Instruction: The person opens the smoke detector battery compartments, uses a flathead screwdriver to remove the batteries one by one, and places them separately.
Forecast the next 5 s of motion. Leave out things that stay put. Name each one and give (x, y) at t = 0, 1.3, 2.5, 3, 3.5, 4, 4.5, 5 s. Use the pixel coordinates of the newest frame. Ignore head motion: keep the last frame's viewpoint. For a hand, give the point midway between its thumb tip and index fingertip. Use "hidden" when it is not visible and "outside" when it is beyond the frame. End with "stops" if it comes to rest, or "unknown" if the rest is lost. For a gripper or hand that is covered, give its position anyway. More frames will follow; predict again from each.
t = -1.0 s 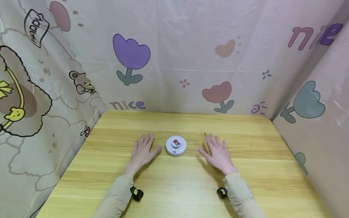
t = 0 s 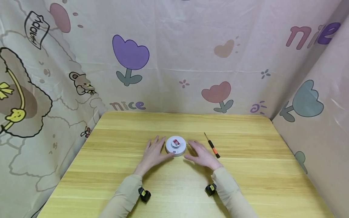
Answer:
white round smoke detector: (176, 146) (176, 147) (182, 151) stops
left hand: (166, 147) (168, 150) (173, 152) (170, 151) (171, 150) stops

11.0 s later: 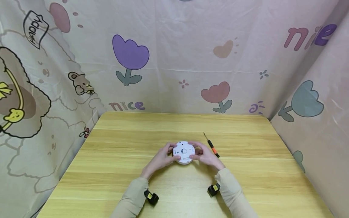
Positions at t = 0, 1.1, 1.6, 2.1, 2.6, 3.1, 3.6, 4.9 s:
white oblong mounting plate: (184, 151) (184, 151) (184, 151) (184, 152) (184, 151) (185, 151) (186, 148) (224, 137)
right hand: (186, 151) (185, 152) (186, 153) (186, 154) (186, 153) (185, 153) (187, 151) (226, 140)

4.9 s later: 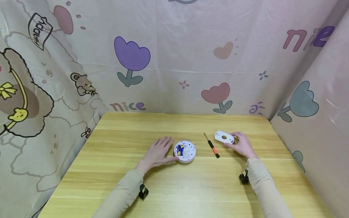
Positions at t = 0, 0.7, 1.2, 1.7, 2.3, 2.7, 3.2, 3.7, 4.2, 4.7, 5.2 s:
right hand: (226, 141) (227, 142) (227, 141) (224, 142) (211, 149) (210, 151) (210, 148) (207, 148) stops

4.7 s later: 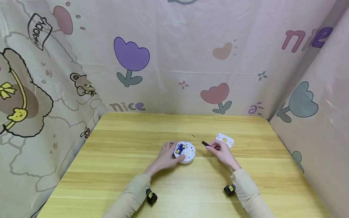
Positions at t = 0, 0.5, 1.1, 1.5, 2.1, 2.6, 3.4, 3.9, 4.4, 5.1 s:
black and orange screwdriver: (206, 144) (206, 144) (205, 145) (205, 145) (206, 144) (203, 141) (197, 141) (198, 140) (201, 140) (203, 141)
right hand: (205, 150) (205, 150) (206, 150) (206, 149) (206, 146) (202, 142) (196, 141) (197, 140) (202, 140) (204, 140)

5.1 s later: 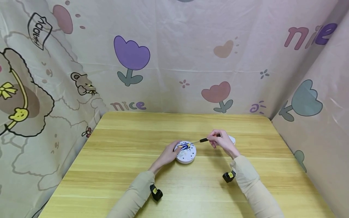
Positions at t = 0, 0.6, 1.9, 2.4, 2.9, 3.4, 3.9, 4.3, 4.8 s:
black and orange screwdriver: (204, 140) (205, 140) (210, 140) (211, 140) stops
right hand: (205, 139) (206, 140) (210, 139) (211, 140) (212, 140) (212, 140) stops

